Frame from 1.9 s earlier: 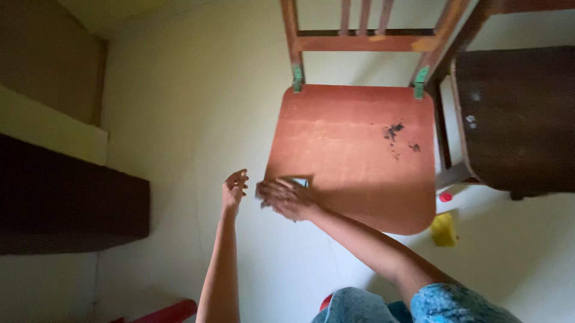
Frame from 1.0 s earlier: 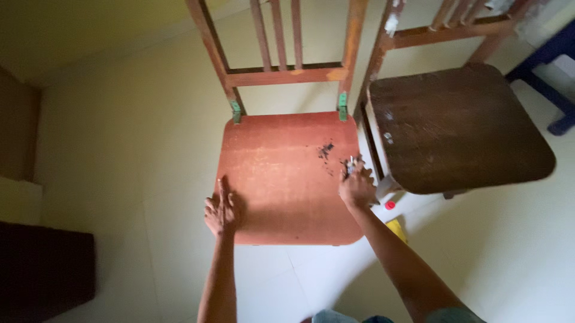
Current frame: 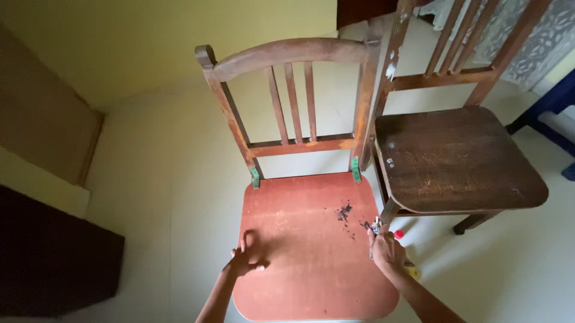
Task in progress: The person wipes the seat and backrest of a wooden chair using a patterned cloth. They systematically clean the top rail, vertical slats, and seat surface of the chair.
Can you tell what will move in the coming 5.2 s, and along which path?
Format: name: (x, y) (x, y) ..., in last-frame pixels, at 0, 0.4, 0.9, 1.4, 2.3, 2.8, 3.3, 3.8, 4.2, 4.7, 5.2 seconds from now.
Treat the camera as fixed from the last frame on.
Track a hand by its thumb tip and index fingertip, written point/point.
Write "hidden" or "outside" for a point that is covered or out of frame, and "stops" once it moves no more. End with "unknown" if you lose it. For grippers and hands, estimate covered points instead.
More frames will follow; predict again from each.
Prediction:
blue patterned cloth: (376, 229) (377, 226) (380, 247) (251, 45) (239, 65) (251, 70) (301, 55) (235, 63) (329, 59) (308, 54) (233, 78)
left hand: (265, 262)/(249, 235) (259, 206)/(237, 178) (242, 104)/(230, 96) (248, 107)/(236, 98) (240, 96)/(236, 81) (242, 103)/(238, 91) (238, 100)/(232, 84) (232, 102)/(230, 90) (233, 103)/(227, 89) (235, 101)/(228, 86) (241, 102)/(230, 81)
right hand: (369, 230)/(384, 233) (370, 228)/(383, 234) (371, 247)/(385, 250) (256, 60)/(255, 35) (233, 65)/(235, 50) (250, 67)/(252, 49) (302, 47)/(313, 58) (227, 58)/(236, 37) (329, 55)/(339, 42) (295, 45)/(316, 49) (225, 93)/(234, 73)

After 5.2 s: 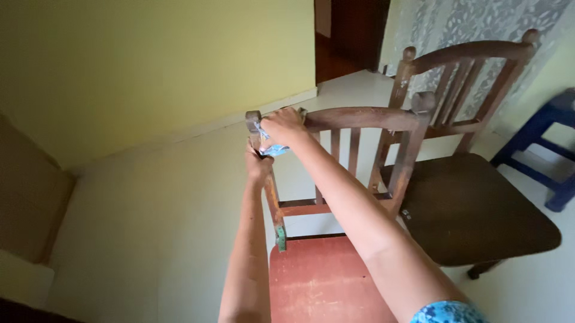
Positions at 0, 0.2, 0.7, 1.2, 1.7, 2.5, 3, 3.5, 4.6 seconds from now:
blue patterned cloth: (272, 137) (276, 138) (370, 120) (282, 129) (363, 120) (268, 127) (367, 114) (280, 121) (333, 91)
left hand: (272, 158)/(259, 137) (269, 159)/(262, 141) (263, 152)/(259, 144) (274, 155)/(270, 146) (261, 158)/(258, 146) (262, 149)/(258, 139) (258, 158)/(256, 149) (263, 153)/(260, 143) (261, 151)/(256, 141)
right hand: (265, 152)/(272, 131) (266, 147)/(269, 120) (360, 117)/(374, 108) (273, 119)/(282, 125) (362, 99)/(370, 107) (262, 111)/(265, 95) (365, 101)/(372, 94) (282, 106)/(288, 110) (350, 46)/(345, 49)

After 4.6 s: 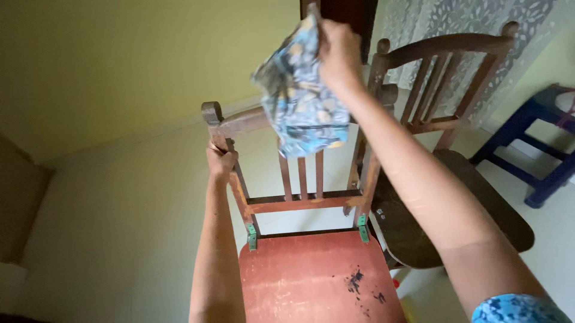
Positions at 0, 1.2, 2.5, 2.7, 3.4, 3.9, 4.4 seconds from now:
blue patterned cloth: (301, 94) (243, 148) (260, 145) (316, 139) (247, 149) (298, 107) (304, 119)
right hand: (318, 46)/(313, 50) (231, 112)/(246, 129) (244, 111)/(266, 119) (313, 104)/(328, 121) (233, 122)/(255, 136) (289, 77)/(301, 81) (309, 127)/(310, 103)

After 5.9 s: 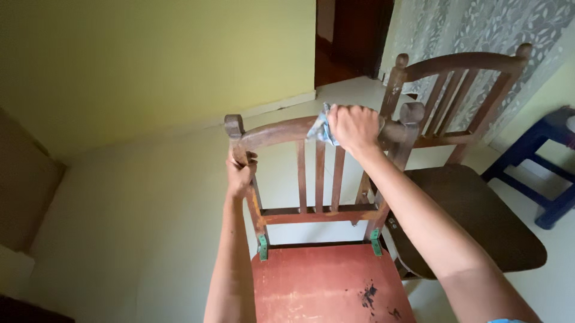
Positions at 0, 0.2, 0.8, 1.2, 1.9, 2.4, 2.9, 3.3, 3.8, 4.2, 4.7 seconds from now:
blue patterned cloth: (327, 126) (275, 133) (276, 133) (322, 129) (378, 100) (378, 103) (374, 100) (344, 122) (347, 124) (356, 128) (320, 122)
right hand: (334, 107)/(344, 130) (289, 125)/(292, 128) (278, 116)/(293, 112) (317, 128)/(319, 116) (361, 72)/(369, 58) (361, 75)/(368, 89) (373, 77)/(372, 84) (361, 125)/(345, 103) (359, 113)/(364, 107) (350, 134)/(362, 113) (313, 119)/(324, 112)

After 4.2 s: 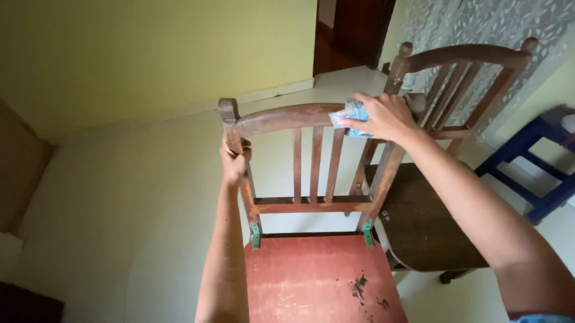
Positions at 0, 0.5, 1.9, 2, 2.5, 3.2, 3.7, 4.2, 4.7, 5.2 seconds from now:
blue patterned cloth: (353, 118) (317, 111) (264, 115) (258, 117) (364, 111) (248, 113) (354, 103) (261, 114) (369, 95) (263, 125)
left hand: (246, 152)/(244, 139) (249, 155)/(245, 142) (245, 154)/(240, 140) (244, 150)/(233, 133) (241, 158)/(239, 150) (247, 157)/(241, 148) (241, 163)/(238, 156) (245, 160)/(243, 153) (238, 157)/(236, 152) (248, 154)/(243, 148)
right hand: (347, 124)/(359, 103) (310, 108)/(321, 101) (236, 110)/(254, 99) (229, 115)/(243, 112) (362, 108)/(371, 103) (246, 109)/(261, 108) (351, 97)/(360, 98) (261, 110)/(265, 112) (367, 96)/(373, 97) (244, 118)/(248, 116)

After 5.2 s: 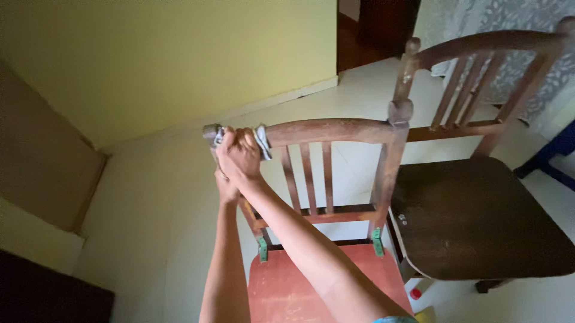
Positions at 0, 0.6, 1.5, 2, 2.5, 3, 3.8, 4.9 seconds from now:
blue patterned cloth: (247, 141) (356, 115) (345, 113) (251, 140) (327, 110) (273, 119) (351, 105) (356, 112)
left hand: (242, 167)/(237, 160) (240, 174)/(236, 168) (241, 174)/(238, 170) (243, 170)/(239, 162) (231, 171)/(228, 167) (238, 168)/(236, 165) stops
right hand: (226, 136)/(232, 133) (352, 116)/(363, 109) (337, 107)/(346, 101) (230, 134)/(237, 132) (324, 107)/(330, 121) (262, 110)/(257, 126) (353, 99)/(357, 98) (357, 108)/(353, 105)

